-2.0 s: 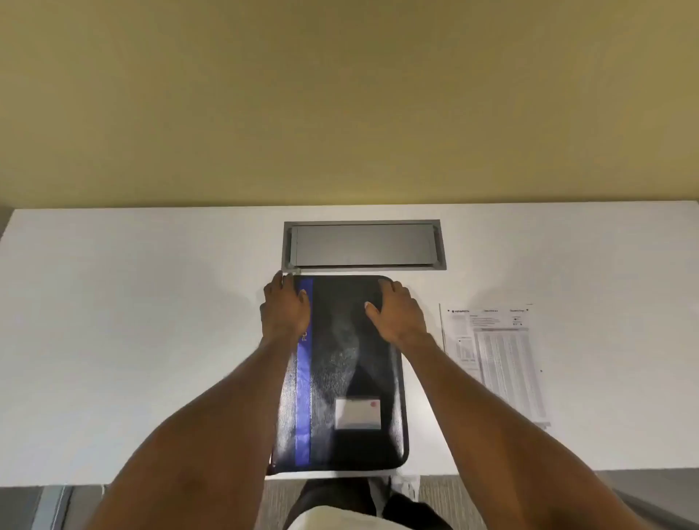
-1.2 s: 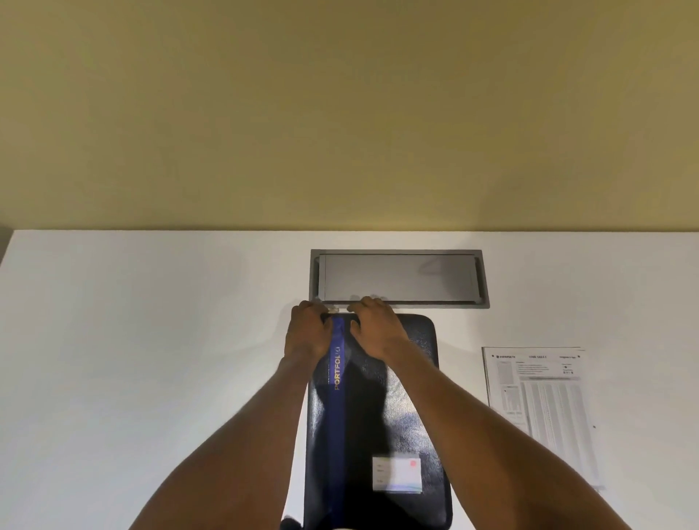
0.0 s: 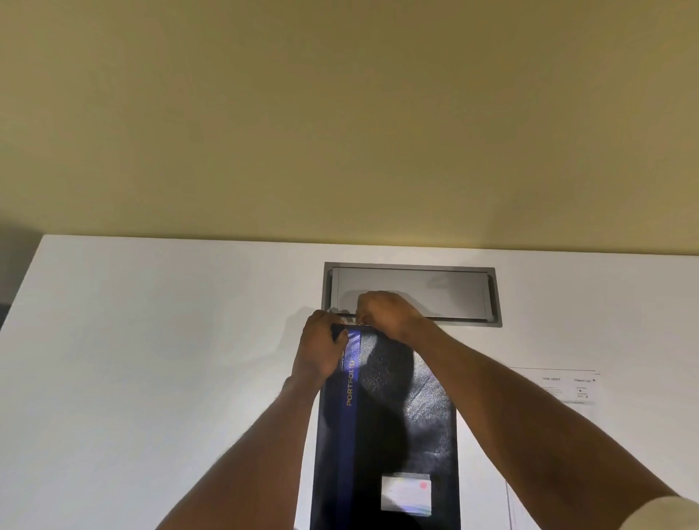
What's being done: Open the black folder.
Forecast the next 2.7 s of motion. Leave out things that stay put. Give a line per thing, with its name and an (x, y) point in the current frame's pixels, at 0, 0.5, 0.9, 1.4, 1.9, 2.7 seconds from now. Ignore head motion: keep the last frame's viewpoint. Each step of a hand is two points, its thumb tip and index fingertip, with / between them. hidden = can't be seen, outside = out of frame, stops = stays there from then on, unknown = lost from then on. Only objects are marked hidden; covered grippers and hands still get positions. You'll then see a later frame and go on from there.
left hand: (343, 331)/(343, 323) (338, 333)/(337, 324) (343, 334)/(337, 328) (346, 314)/(338, 314) (420, 445)/(416, 385) (411, 528)/(421, 458)
right hand: (364, 318)/(361, 319) (439, 324)/(437, 327) (458, 362)/(452, 363) (464, 365)/(459, 366) (465, 370)/(451, 367) (472, 405)/(461, 397)

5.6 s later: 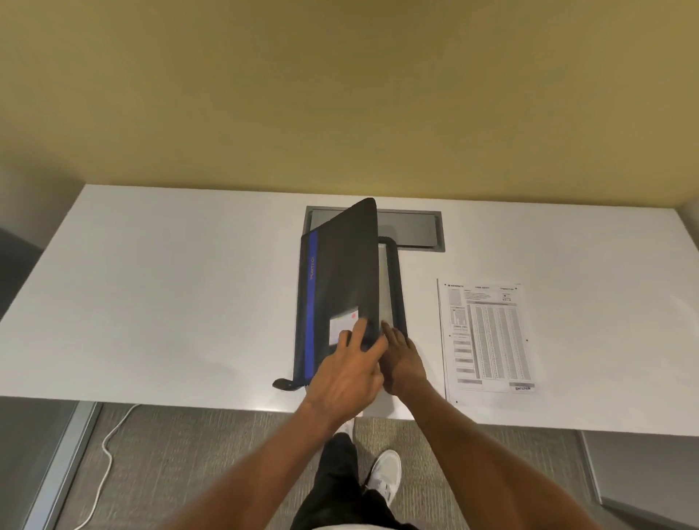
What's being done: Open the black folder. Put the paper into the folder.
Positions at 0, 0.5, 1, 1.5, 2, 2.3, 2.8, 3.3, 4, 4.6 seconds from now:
black zippered folder with blue stripe: (347, 297) (330, 306) (293, 306) stops
left hand: (378, 363)/(385, 337) (285, 299)/(296, 286) (192, 306)/(186, 294) (217, 333)/(203, 317) (210, 324)/(205, 314) (281, 295)/(273, 283) (442, 320)/(427, 295) (467, 342)/(442, 323) (467, 328)/(451, 337) (456, 339)/(467, 338)

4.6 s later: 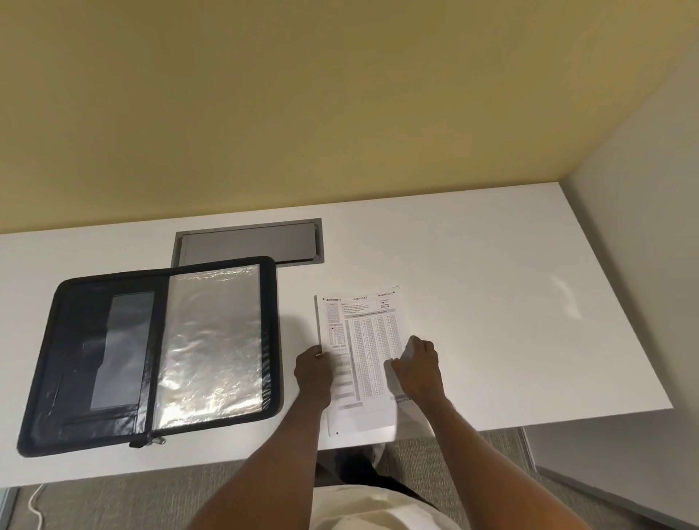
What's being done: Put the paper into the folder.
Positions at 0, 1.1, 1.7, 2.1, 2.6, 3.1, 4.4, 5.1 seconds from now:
black zippered folder with blue stripe: (154, 354) (154, 354) (154, 354) (154, 354) (154, 354) (154, 354) (154, 354) (169, 353)
stack of printed paper sheets: (366, 358) (360, 298) (368, 308) (369, 312) (360, 305) (282, 326) (207, 296) (250, 275)
left hand: (325, 362)/(337, 359) (333, 299)/(329, 282) (340, 311)/(333, 298) (341, 317)/(334, 303) (336, 320)/(326, 309) (259, 337)/(265, 320) (181, 317)/(190, 306) (162, 275)/(176, 260)
right hand: (394, 363)/(407, 356) (386, 297)/(384, 289) (381, 315)/(383, 305) (380, 322)/(382, 310) (373, 317)/(374, 307) (305, 322)/(302, 311) (223, 302)/(224, 293) (264, 280)/(264, 282)

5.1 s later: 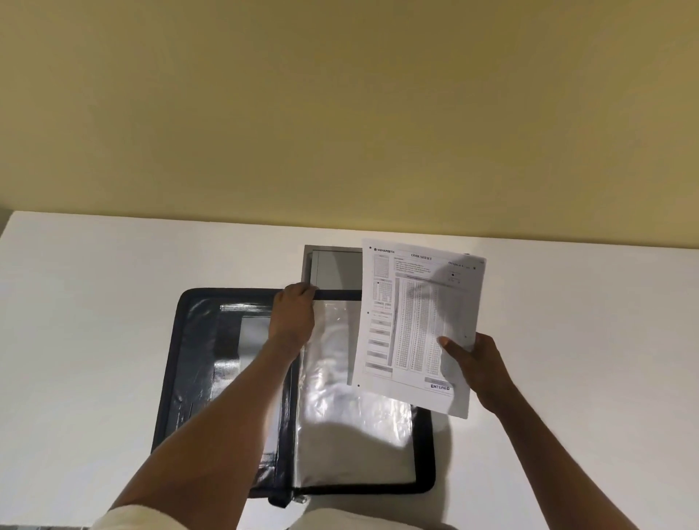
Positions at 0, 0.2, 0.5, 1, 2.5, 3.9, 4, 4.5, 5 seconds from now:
black zippered folder with blue stripe: (295, 387) (294, 397) stops
stack of printed paper sheets: (417, 326) (415, 325) (416, 318) (421, 309) (345, 271) (344, 270) (348, 272) (354, 306) (352, 313)
left hand: (303, 302)/(313, 283) (307, 310)/(316, 294) (320, 324)/(322, 317) (310, 318)/(311, 320) (355, 345)/(357, 347) (391, 355)/(399, 353) (394, 351)/(401, 348) (400, 339)/(406, 336) (399, 319)/(404, 320)
right hand: (442, 339)/(439, 341) (437, 338)/(435, 340) (437, 333)/(435, 331) (440, 325)/(439, 320) (377, 267)/(388, 280) (366, 271)/(369, 266) (368, 275)/(369, 270) (377, 311)/(373, 304) (400, 290)/(396, 287)

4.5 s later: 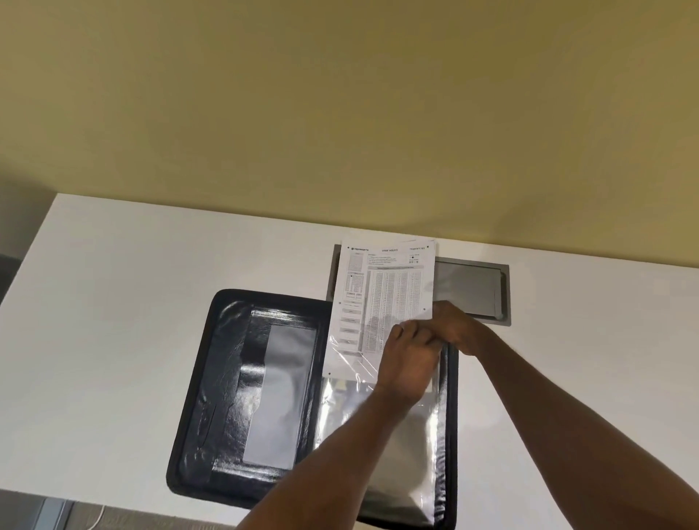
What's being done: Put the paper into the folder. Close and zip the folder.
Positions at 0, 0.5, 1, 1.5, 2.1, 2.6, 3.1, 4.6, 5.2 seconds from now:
black zippered folder with blue stripe: (316, 403) (314, 401) (316, 401) (315, 400) (314, 401) (316, 400) (320, 409) (345, 417) (379, 449)
stack of printed paper sheets: (381, 311) (378, 317) (378, 337) (375, 369) (377, 403) (410, 436) stops
left hand: (430, 353)/(436, 350) (429, 331)/(435, 332) (429, 331)/(434, 333) (432, 332)/(436, 334) (422, 343)/(422, 334) (434, 342)/(436, 327) (373, 380)/(378, 355) (233, 372)/(225, 368) (276, 351)/(268, 368)
right hand: (406, 321)/(403, 312) (433, 300)/(428, 296) (429, 281)/(432, 283) (426, 310)/(428, 305) (379, 292)/(389, 309) (389, 295)/(391, 314) (424, 356)/(427, 330) (441, 479)/(462, 436) (437, 471)/(460, 428)

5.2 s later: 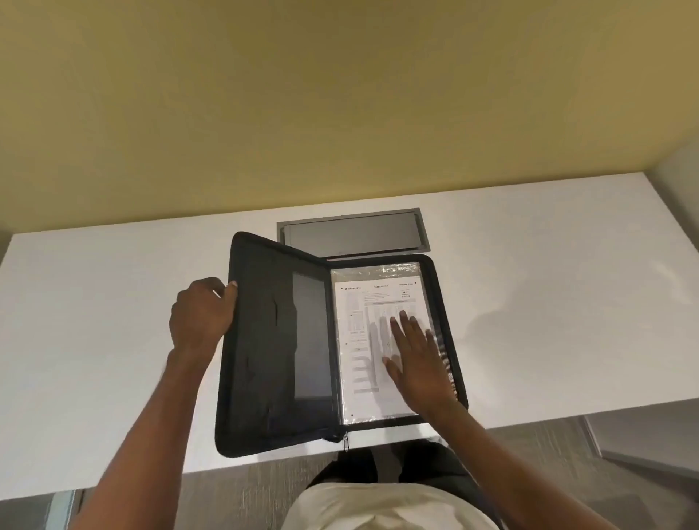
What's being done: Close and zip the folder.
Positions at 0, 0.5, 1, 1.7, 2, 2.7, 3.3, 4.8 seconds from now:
black zippered folder with blue stripe: (333, 343) (374, 339) (397, 329) stops
left hand: (232, 281)/(229, 300) (337, 254)/(333, 259) (384, 352)/(373, 308) (395, 372)/(381, 327) (384, 373)/(374, 339) (354, 443)/(349, 434) (343, 446)/(347, 438) (423, 423)/(408, 358)
right hand: (385, 354)/(395, 317) (320, 340)/(335, 291) (432, 340)/(439, 298) (438, 354)/(449, 322) (409, 369)/(417, 333) (361, 439)/(365, 435) (354, 450)/(353, 455) (457, 429)/(453, 432)

